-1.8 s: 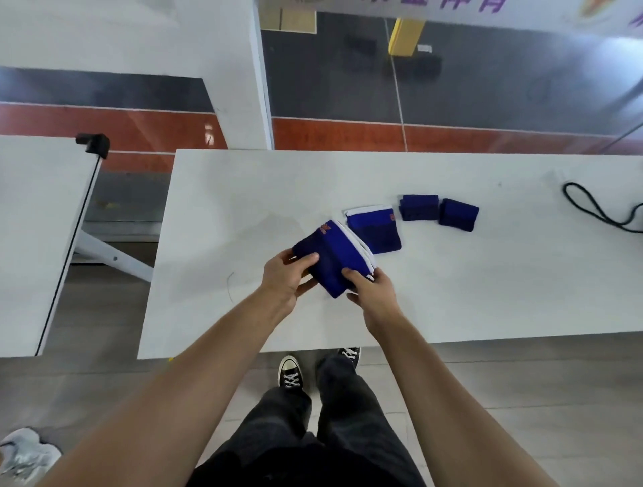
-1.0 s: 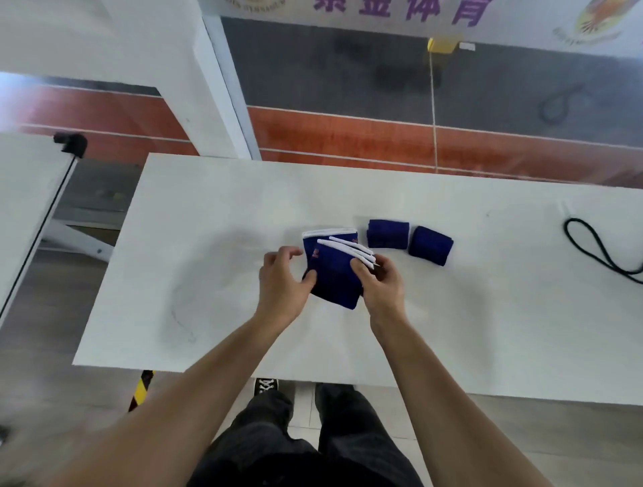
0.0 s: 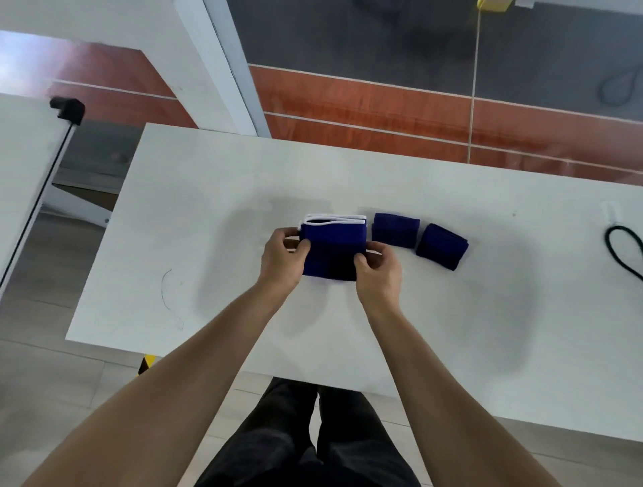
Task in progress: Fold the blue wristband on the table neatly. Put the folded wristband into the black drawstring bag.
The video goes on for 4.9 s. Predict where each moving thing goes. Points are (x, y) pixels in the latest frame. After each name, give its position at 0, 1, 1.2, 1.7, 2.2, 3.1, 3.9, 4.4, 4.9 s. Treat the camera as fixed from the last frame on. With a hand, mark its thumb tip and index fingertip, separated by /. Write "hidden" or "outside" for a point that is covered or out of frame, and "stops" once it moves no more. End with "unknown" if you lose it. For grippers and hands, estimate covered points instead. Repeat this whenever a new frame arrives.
small folded blue wristband: (395, 230) (395, 230) (395, 230) (403, 238) (408, 265) (609, 350) outside outside outside
small folded blue wristband: (442, 246) (442, 246) (442, 246) (433, 245) (441, 260) outside outside outside outside
left hand: (303, 238)/(299, 231) (318, 254)/(320, 229) (350, 235)/(357, 213) (397, 247)/(406, 217) (406, 279)/(409, 253) (607, 350)/(615, 335) outside outside outside
right hand: (362, 253)/(365, 244) (356, 254)/(361, 228) (390, 247)/(397, 225) (443, 248)/(455, 220) (453, 267)/(460, 254) outside outside outside outside

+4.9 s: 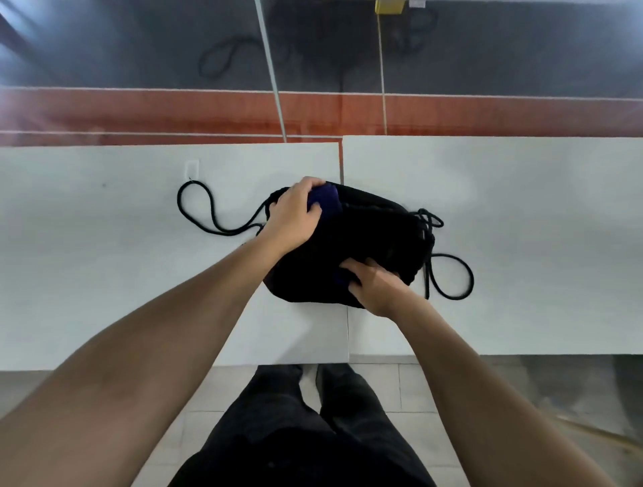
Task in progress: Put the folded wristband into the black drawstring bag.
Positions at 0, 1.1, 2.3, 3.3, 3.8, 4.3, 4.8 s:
small folded blue wristband: (323, 199) (329, 234) (340, 232) stops
left hand: (316, 207)/(325, 186) (331, 233)/(334, 222) (207, 255)/(207, 236) outside outside outside outside
right hand: (350, 282)/(340, 263) (361, 261)/(356, 247) (247, 237)/(239, 217) outside outside outside outside

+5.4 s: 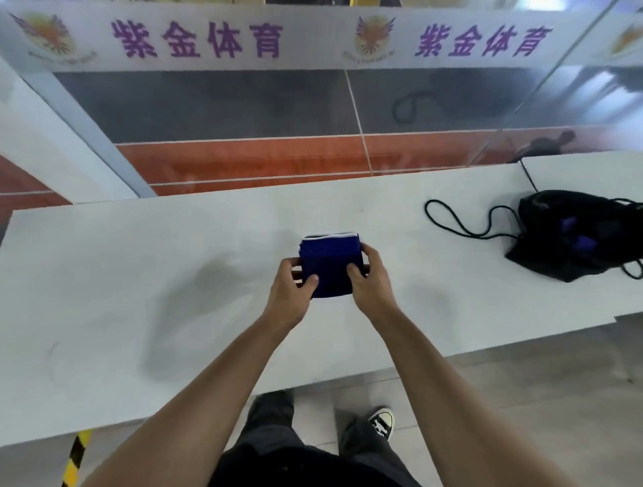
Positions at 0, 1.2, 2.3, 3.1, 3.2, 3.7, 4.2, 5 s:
large blue wristband with white trim: (331, 265) (629, 261) (600, 238) (595, 227) (594, 224) (597, 224) (627, 226) hidden
large blue wristband with white trim: (329, 237) outside (604, 217) (590, 209) (590, 206) hidden hidden hidden
black drawstring bag: (575, 234) (575, 234) (550, 240) (536, 237) (537, 235) (537, 240) (564, 233) (594, 227)
left hand: (313, 274)/(304, 261) (631, 268)/(620, 252) (593, 244)/(580, 223) (591, 228)/(571, 229) (595, 231)/(576, 221) (569, 239)/(562, 225) (592, 232)/(593, 215) (604, 205)/(611, 226)
right hand: (355, 265)/(359, 243) outside (624, 228)/(602, 221) (615, 217)/(606, 204) (614, 215)/(603, 203) (613, 217)/(621, 204) outside outside

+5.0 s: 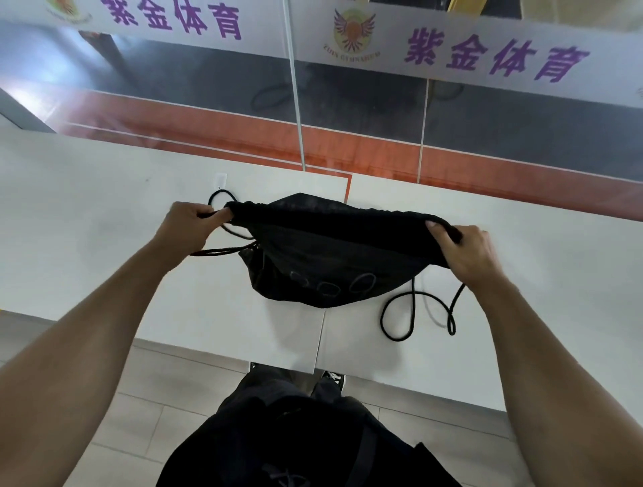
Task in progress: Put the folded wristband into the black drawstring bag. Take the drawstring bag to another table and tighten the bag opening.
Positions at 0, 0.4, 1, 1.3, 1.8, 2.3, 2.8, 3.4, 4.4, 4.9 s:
black drawstring bag: (330, 253) (322, 254) (325, 263) (332, 258) (327, 257) (330, 258) (344, 284) outside hidden hidden
left hand: (233, 211)/(202, 230) (173, 199)/(163, 216) (264, 228)/(263, 232) (237, 176)/(238, 205) (224, 179)/(225, 197) (315, 243)/(309, 222) (332, 239)/(331, 251) outside unknown
right hand: (430, 221)/(461, 250) (504, 237)/(503, 273) (394, 234)/(394, 264) (459, 204)/(461, 241) (483, 233)/(479, 243) (355, 263)/(375, 238) (404, 289)/(395, 275) outside unknown

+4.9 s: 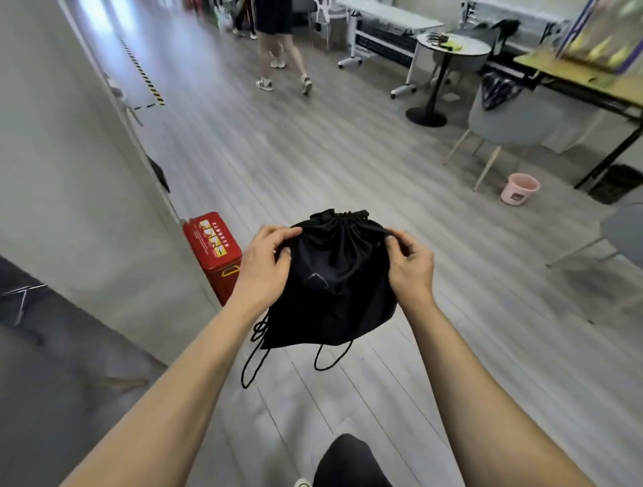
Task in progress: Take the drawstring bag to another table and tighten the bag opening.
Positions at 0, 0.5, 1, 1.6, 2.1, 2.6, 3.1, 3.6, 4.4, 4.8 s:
black drawstring bag: (331, 281) (343, 146) (336, 90) (340, 45) (344, 21) (344, 4) outside outside outside outside
left hand: (286, 243)/(302, 224) (312, 126)/(323, 116) (315, 72)/(322, 64) (324, 30)/(330, 24) (330, 12)/(335, 6) outside outside outside outside outside
right hand: (388, 234)/(382, 227) (375, 128)/(371, 124) (361, 71)/(362, 69) (359, 32)/(360, 31) (359, 11)/(360, 9) outside outside outside outside outside

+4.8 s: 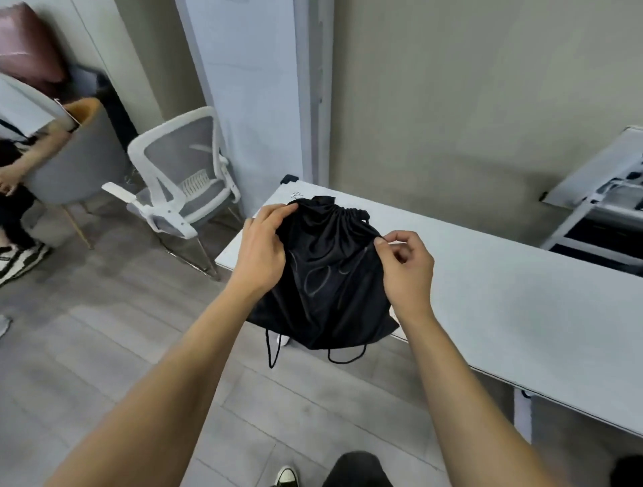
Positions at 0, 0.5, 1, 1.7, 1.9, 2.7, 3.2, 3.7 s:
black drawstring bag: (327, 277) (340, 226) (348, 216) (346, 229) (346, 230) (337, 218) (341, 214) (347, 231)
left hand: (265, 241)/(291, 202) (311, 186)/(334, 172) (334, 185)/(347, 172) (304, 263)/(284, 252) (302, 277)/(284, 267) (289, 208)/(291, 204) (301, 185)/(301, 184) (301, 233)/(300, 238)
right hand: (380, 240)/(384, 243) (385, 199)/(387, 202) (388, 190)/(393, 189) (363, 280)/(380, 288) (336, 280)/(374, 291) (385, 260)/(395, 261) (400, 227)/(400, 222) (387, 253)/(380, 262)

